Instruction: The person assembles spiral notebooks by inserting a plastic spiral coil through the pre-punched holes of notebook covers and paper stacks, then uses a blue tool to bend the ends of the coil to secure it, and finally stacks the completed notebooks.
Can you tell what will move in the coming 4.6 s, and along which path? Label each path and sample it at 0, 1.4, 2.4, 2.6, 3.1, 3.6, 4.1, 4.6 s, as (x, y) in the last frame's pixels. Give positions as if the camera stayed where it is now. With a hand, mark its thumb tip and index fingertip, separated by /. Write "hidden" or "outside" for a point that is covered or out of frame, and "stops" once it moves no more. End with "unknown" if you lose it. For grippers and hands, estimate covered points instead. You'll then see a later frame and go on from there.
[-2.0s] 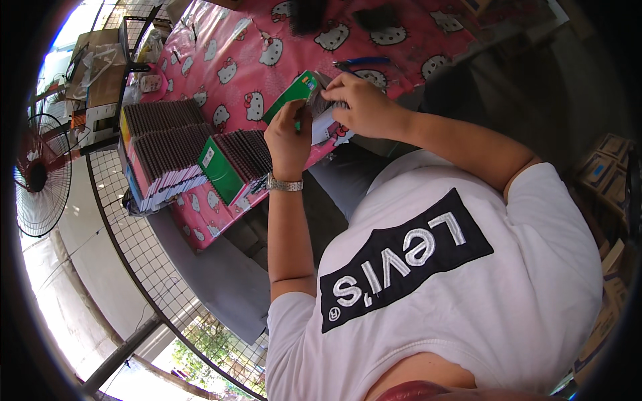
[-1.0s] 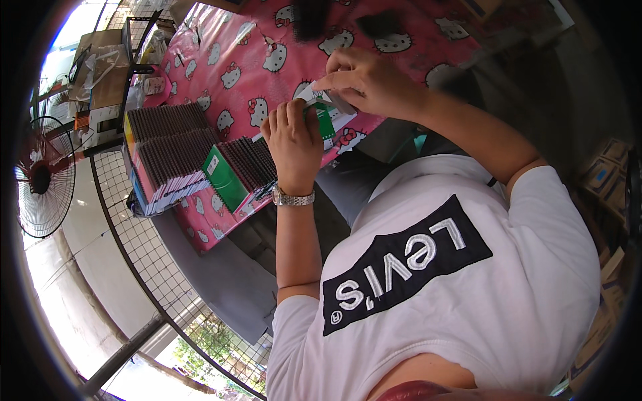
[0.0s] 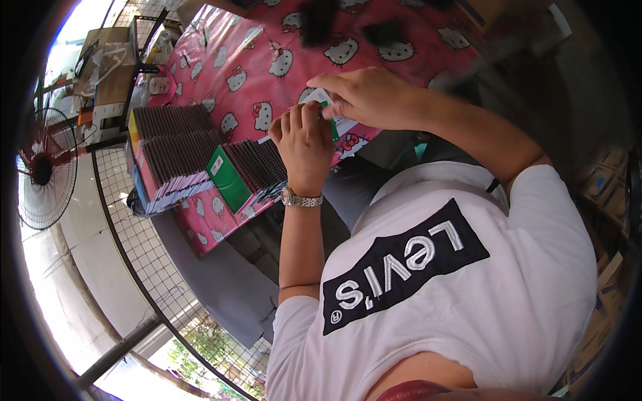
green spiral notebook: (319, 108) (305, 122) (299, 103) (297, 100) (293, 100) (291, 102) (230, 187) (227, 180)
blue-handled pliers: (364, 88) (364, 88) (364, 88) (357, 91) (342, 56) (293, 152) (370, 94) (378, 88)
dark green rubber pad: (384, 33) (310, 102) (381, 38) (368, 40) stops
left hand: (322, 117)/(314, 101) (312, 124)/(293, 114) (282, 129)/(278, 123) (282, 125)/(272, 121) (280, 126)/(279, 123) (281, 137)/(274, 125) (201, 162)/(198, 146) (221, 189)/(211, 176)
right hand: (330, 110)/(315, 89) (328, 98)/(305, 97) (370, 69)/(366, 41) (372, 106)/(366, 79) (365, 55)/(347, 48) (326, 151)/(302, 136) (386, 94)/(374, 71) (413, 9)/(416, 3)

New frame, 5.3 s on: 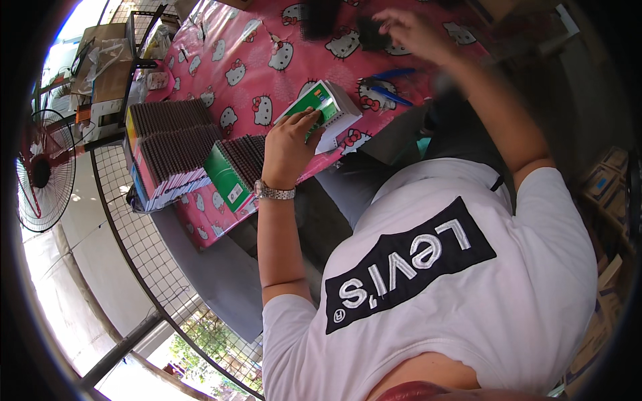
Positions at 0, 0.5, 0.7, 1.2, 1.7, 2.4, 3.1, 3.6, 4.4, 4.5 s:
black spiral coil: hidden (342, 115) (340, 129) (344, 106) (338, 103) (331, 111) (327, 118) (354, 98) hidden hidden
left hand: (321, 131)/(319, 112) (319, 125)/(318, 108) (319, 123)/(318, 108) (323, 127)/(317, 108) (318, 124)/(317, 111) (312, 122)/(314, 109) (305, 116)/(304, 112) (309, 120)/(304, 106) (317, 109)/(311, 99) (318, 109)/(311, 101)
right hand: (386, 30)/(374, 19) (362, 117)/(349, 106) (359, 126)/(345, 109) (352, 113)/(344, 115) (355, 107)/(340, 104) (353, 113)/(338, 98) (352, 119)/(339, 102) (345, 88)/(334, 86) (342, 89)/(321, 88) (341, 93)/(322, 93)

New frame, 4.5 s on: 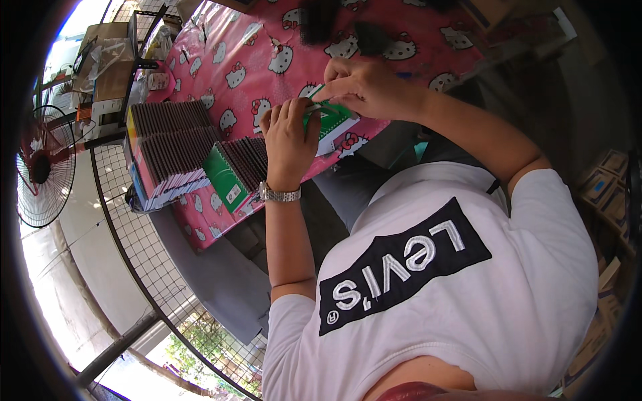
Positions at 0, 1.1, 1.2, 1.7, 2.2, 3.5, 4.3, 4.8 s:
green spiral notebook: (313, 108) (318, 113) (318, 116) (316, 115) (314, 112) (310, 95) (308, 92) (217, 165)
blue-handled pliers: (404, 75) (404, 75) (404, 75) (404, 75) (404, 75) (380, 64) (312, 135) (371, 73)
dark green rubber pad: (371, 39) (328, 89) (330, 81) (323, 93) (307, 85) (380, 32) stops
black spiral coil: hidden (326, 110) (326, 112) (324, 110) (318, 107) (299, 87) (296, 87) hidden
left hand: (315, 113)/(309, 105) (323, 120)/(308, 109) (325, 119)/(309, 108) (324, 119)/(305, 108) (305, 120)/(292, 111) (285, 116)/(282, 114) (286, 127)/(282, 115) (217, 193)/(208, 189)
right hand: (337, 98)/(319, 97) (335, 90)/(323, 90) (333, 86)/(323, 91) (330, 91)/(310, 97) (313, 91)/(299, 96) (375, 87)/(374, 54) (331, 147)/(305, 119) (370, 93)/(363, 68)

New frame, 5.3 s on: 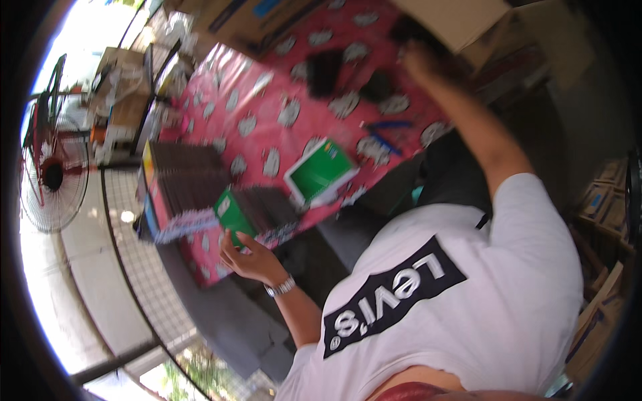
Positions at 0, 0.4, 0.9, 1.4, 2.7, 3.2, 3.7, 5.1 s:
green spiral notebook: (321, 171) (321, 157) (317, 155) (317, 153) (312, 147) (311, 150) (306, 155) (315, 163)
left hand: (246, 228)/(236, 226) (335, 174)/(336, 161) (324, 172)/(327, 161) (322, 154)/(328, 152) (306, 149)/(310, 149) (314, 147)/(318, 145) (304, 156)/(310, 151) (326, 167)/(320, 162)
right hand: (405, 50)/(409, 49) (398, 35)/(396, 29) (346, 151)/(342, 143) (331, 164)/(325, 146) (324, 164)/(311, 136) (322, 165)/(306, 131) (321, 165)/(311, 127) (336, 151)/(325, 143)

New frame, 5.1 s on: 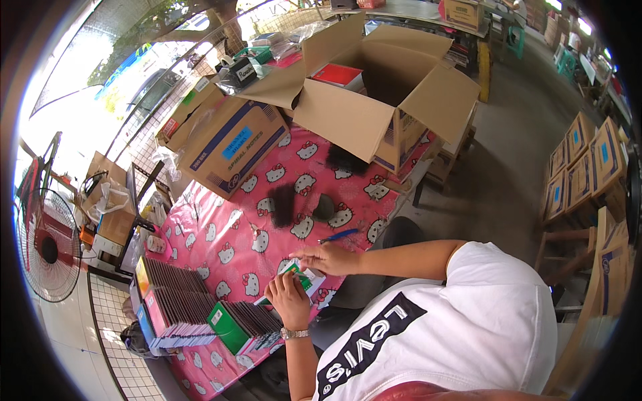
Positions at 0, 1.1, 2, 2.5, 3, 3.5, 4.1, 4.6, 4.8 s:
green spiral notebook: (288, 276) (282, 284) (284, 286) (286, 290) (289, 283) (294, 284) (292, 283) stops
dark green rubber pad: (324, 208) (324, 208) (324, 208) (317, 206) (289, 261) (283, 257) (317, 218) stops
right hand: (301, 263)/(292, 260) (302, 278)/(294, 279) (301, 283)/(291, 273) (307, 224)/(306, 214) (302, 262)/(293, 266) (295, 251)/(287, 247) (303, 268)/(304, 261) (304, 269)/(296, 268) (300, 271)/(296, 271)

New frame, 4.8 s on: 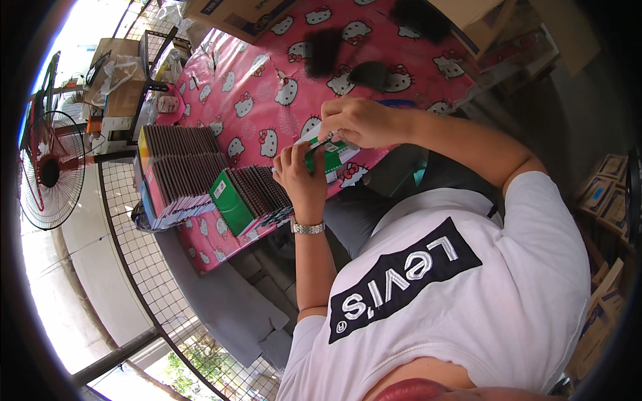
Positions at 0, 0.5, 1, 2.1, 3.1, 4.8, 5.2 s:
green spiral notebook: (321, 147) (321, 159) (321, 161) (317, 162) (317, 141) (233, 172) (241, 202)
blue-handled pliers: (396, 104) (396, 104) (396, 104) (396, 104) (396, 104) (342, 140) (385, 120)
dark green rubber pad: (369, 76) (365, 71) (370, 79) (314, 143) (342, 74) (375, 66) (375, 66)
black spiral coil: (324, 141) (339, 156) (338, 156) (325, 157) (309, 134) hidden hidden
left hand: (320, 150)/(308, 142) (329, 158)/(321, 145) (329, 162)/(321, 149) (322, 162)/(304, 150) (297, 159)/(288, 154) (225, 189)/(217, 178) (220, 179)/(214, 169)
right hand: (332, 141)/(326, 139) (384, 95)/(364, 85) (387, 89)/(364, 77) (339, 144)/(325, 142) (352, 85)/(342, 74) (335, 152)/(324, 133) (338, 58)/(338, 49)

